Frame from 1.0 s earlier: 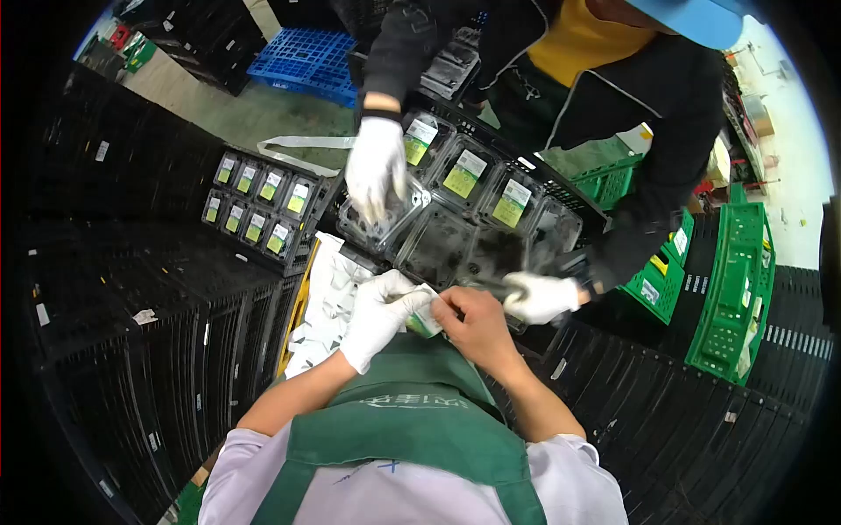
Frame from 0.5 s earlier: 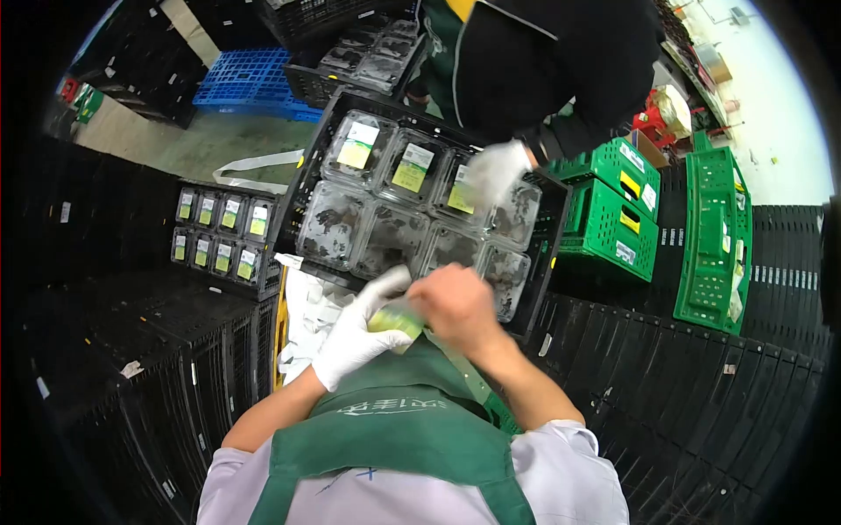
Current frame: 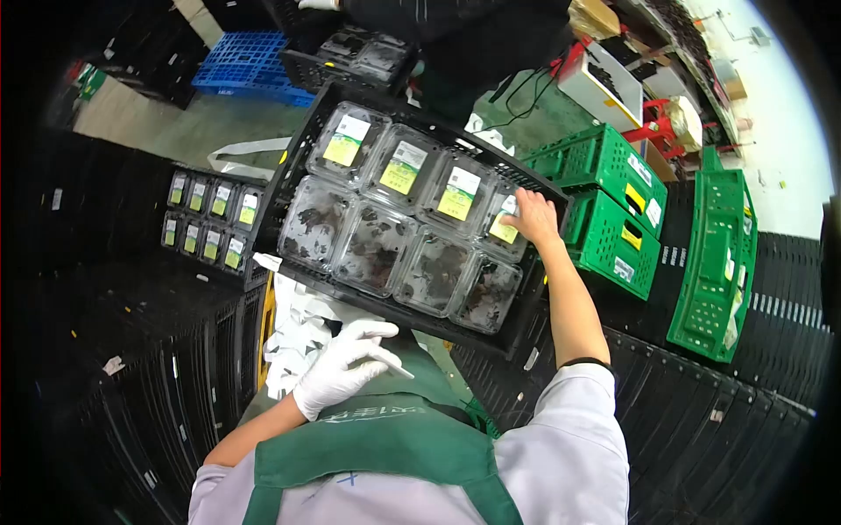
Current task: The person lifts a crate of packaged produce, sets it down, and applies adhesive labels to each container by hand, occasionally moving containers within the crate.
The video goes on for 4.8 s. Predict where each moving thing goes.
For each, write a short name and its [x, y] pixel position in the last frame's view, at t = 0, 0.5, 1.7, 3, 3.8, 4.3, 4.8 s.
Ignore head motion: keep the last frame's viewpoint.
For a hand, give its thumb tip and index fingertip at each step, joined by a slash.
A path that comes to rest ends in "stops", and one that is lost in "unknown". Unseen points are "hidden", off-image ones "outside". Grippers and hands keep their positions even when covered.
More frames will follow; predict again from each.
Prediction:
strip of adhesive labels on backing paper: [394, 367] [324, 334] [335, 350] [359, 342] [378, 332] [390, 291] [367, 286]
green and white label: hidden [350, 310] [316, 217] stops
green and white label: hidden hidden [357, 323] [437, 263] [439, 270] stops
green and white label: hidden hidden hidden [363, 329] [487, 298] stops
left hand: [382, 362]/[395, 339] [316, 328]/[318, 323] [330, 361]/[336, 349] [353, 358]/[359, 347] [376, 348]/[380, 345] [396, 305]/[402, 299] [375, 300]/[382, 296]
right hand: [506, 223]/[521, 200] [341, 291]/[351, 287] [374, 246]/[388, 234] [408, 287]/[423, 255] [490, 298]/[508, 274] [507, 166]/[518, 144] [453, 128]/[470, 126]

